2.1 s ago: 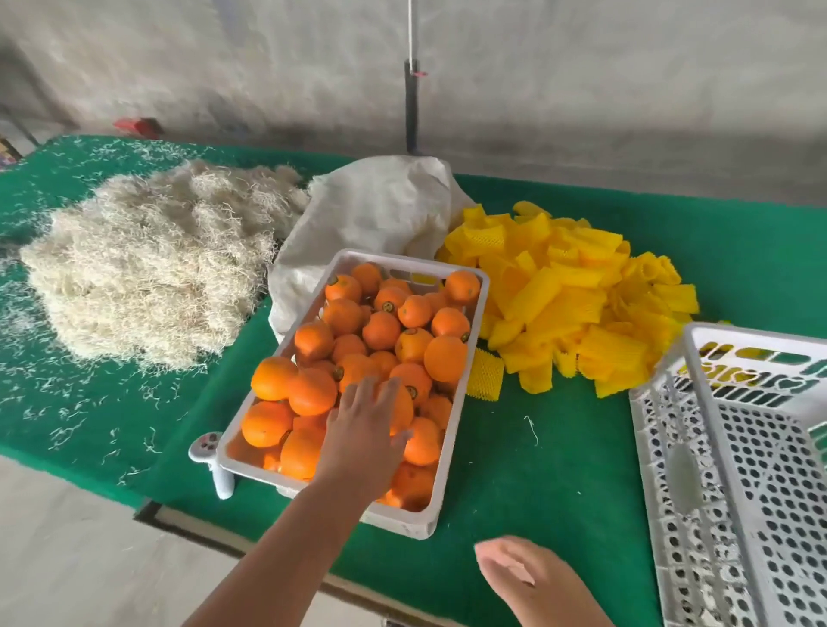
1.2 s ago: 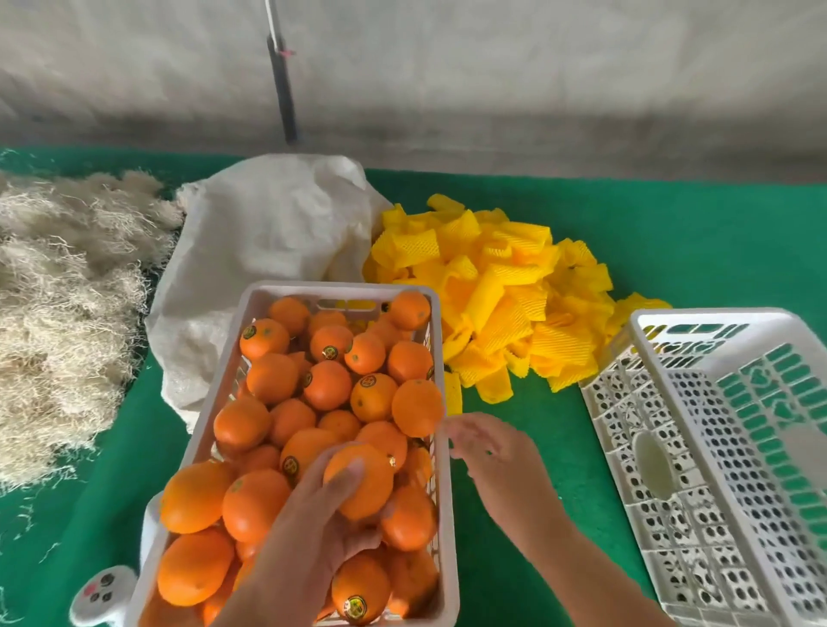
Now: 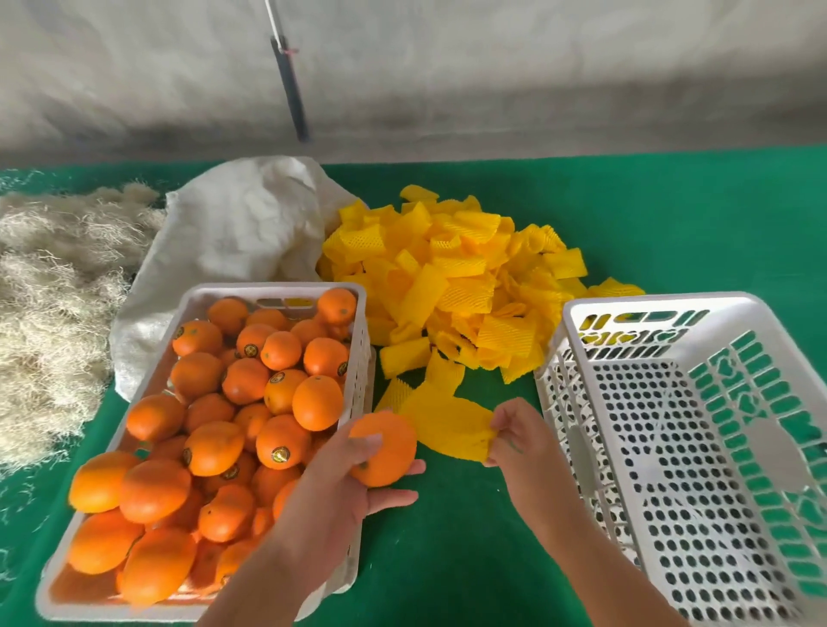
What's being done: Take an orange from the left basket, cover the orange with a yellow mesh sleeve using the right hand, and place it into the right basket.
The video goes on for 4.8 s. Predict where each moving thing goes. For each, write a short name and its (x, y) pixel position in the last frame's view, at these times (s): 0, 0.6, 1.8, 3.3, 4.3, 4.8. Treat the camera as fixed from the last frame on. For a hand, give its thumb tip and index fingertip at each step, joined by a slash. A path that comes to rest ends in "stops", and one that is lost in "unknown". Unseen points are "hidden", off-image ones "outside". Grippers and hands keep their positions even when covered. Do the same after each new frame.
orange: (381, 449) (395, 479) (386, 521) (379, 465) (374, 460) (395, 470)
yellow mesh sleeve: (448, 424) (484, 464) (467, 493) (453, 504) stops
left hand: (383, 440)/(387, 408) (398, 480)/(418, 434) (394, 534)/(410, 463) (404, 492)/(387, 417) (362, 439)/(389, 429) (395, 467)/(398, 426)
right hand: (490, 448)/(487, 435) (487, 469)/(489, 420) (464, 520)/(456, 516) (474, 545)/(490, 556) (485, 524)/(503, 536) (449, 533)/(500, 556)

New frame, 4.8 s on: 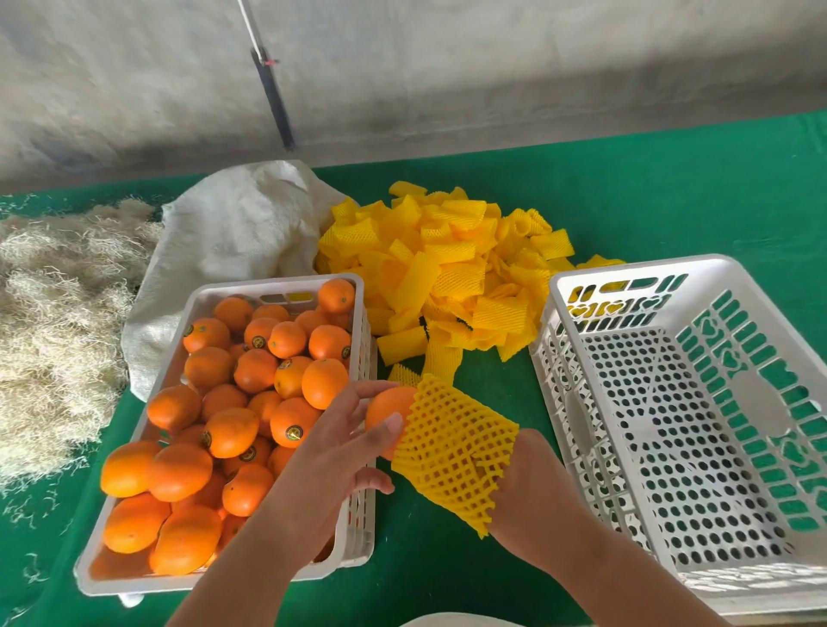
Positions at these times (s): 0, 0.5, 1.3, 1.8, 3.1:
orange: (399, 420) (406, 432) (423, 439) (429, 445) (452, 446)
left hand: (399, 412)/(400, 386) (408, 434)/(389, 407) (390, 415)/(416, 410) (373, 413)/(391, 427) (401, 430)/(398, 455)
right hand: (453, 476)/(499, 489) (471, 471)/(466, 489) (433, 486)/(428, 458) (454, 459)/(479, 483) (474, 464)/(457, 441)

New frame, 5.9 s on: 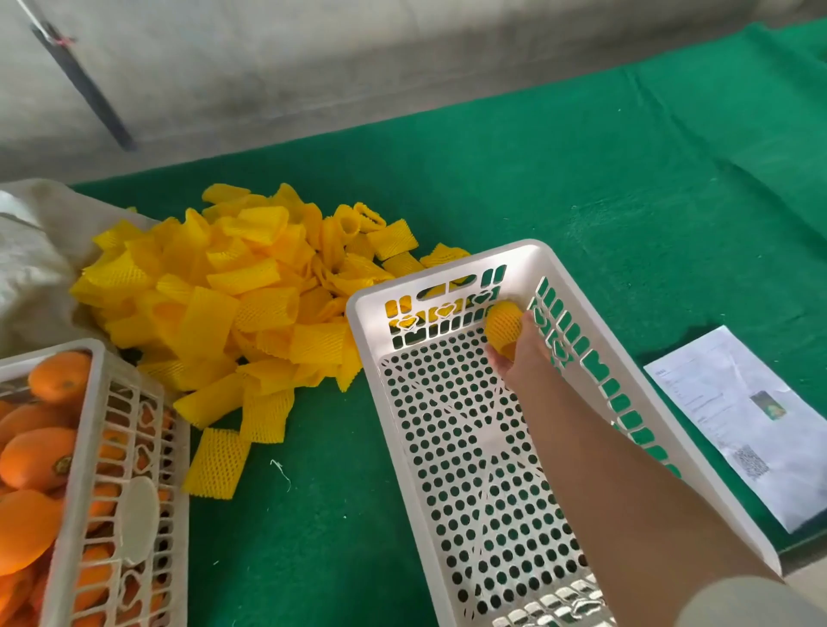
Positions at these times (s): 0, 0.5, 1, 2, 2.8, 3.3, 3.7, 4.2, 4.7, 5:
yellow mesh sleeve: (217, 463) (217, 463) (217, 463) (217, 463) (194, 473) (164, 504) (173, 547) outside outside (140, 602)

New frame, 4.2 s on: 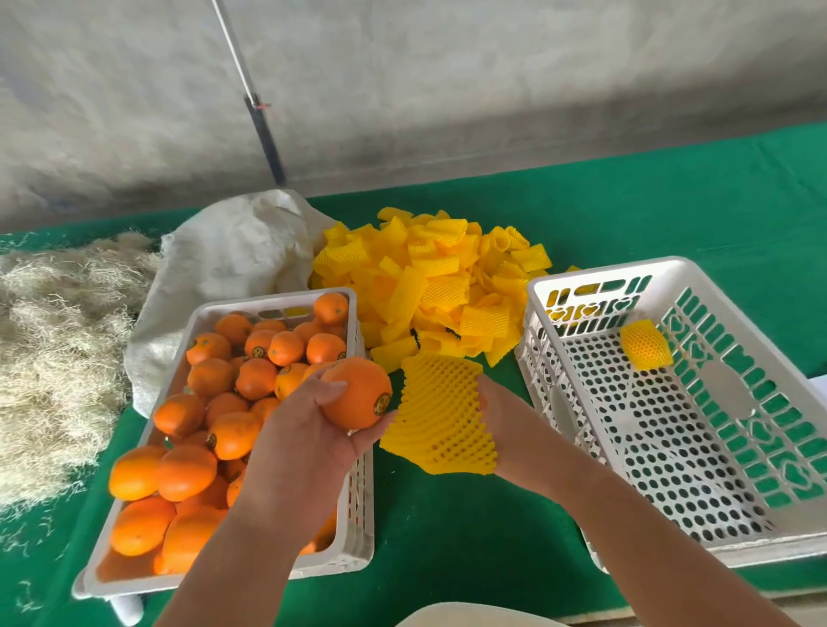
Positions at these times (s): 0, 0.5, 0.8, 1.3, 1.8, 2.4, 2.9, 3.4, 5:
orange: (354, 393) (361, 395) (365, 393) (380, 410) (406, 436) (416, 434) (443, 414) (446, 424) hidden
yellow mesh sleeve: (439, 415) (432, 419) (423, 431) (427, 429) (418, 444) (421, 434) (453, 414) (453, 423) hidden
left hand: (344, 387)/(356, 356) (357, 377)/(370, 366) (358, 373)/(372, 363) (373, 386)/(398, 377) (406, 417)/(422, 395) (362, 388)/(399, 384) (445, 457)/(411, 406) (415, 439)/(416, 400) unknown
right hand: (430, 443)/(432, 401) (435, 427)/(430, 443) (454, 458)/(444, 387) (427, 447)/(429, 432) (415, 447)/(426, 454) (426, 458)/(420, 421) (464, 409)/(433, 400) (487, 412)/(445, 410) unknown

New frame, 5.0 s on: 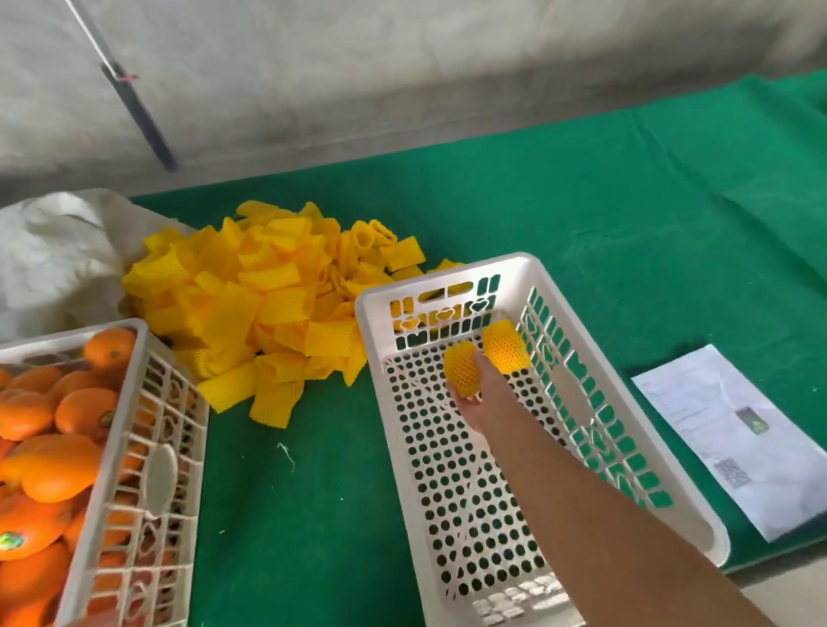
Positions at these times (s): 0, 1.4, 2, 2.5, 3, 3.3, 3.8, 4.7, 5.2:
yellow mesh sleeve: (275, 399) (275, 399) (275, 399) (275, 399) (241, 413) (164, 473) (211, 485) (39, 511) (49, 504)

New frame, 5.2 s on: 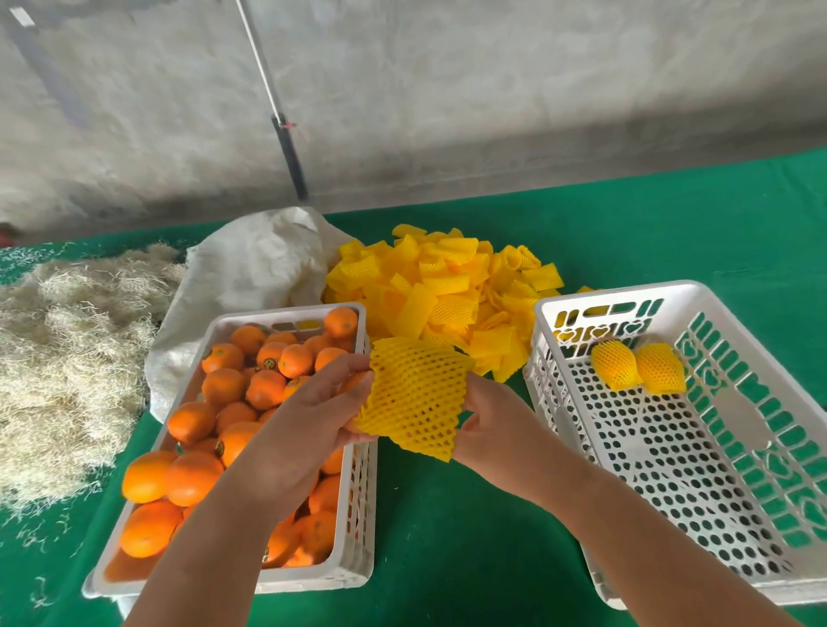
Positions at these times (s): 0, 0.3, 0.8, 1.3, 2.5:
orange: (376, 394) (391, 374) (361, 333) (376, 329) (418, 320)
yellow mesh sleeve: (413, 396) (404, 376) (369, 334) (380, 335) (402, 327)
left hand: (369, 376)/(392, 362) (381, 368)/(377, 343) (339, 327)/(331, 304) (338, 280)/(354, 274) (426, 392)/(386, 253)
right hand: (420, 423)/(417, 409) (424, 383)/(423, 397) (388, 329)/(391, 335) (396, 333)/(386, 317) (432, 336)/(414, 314)

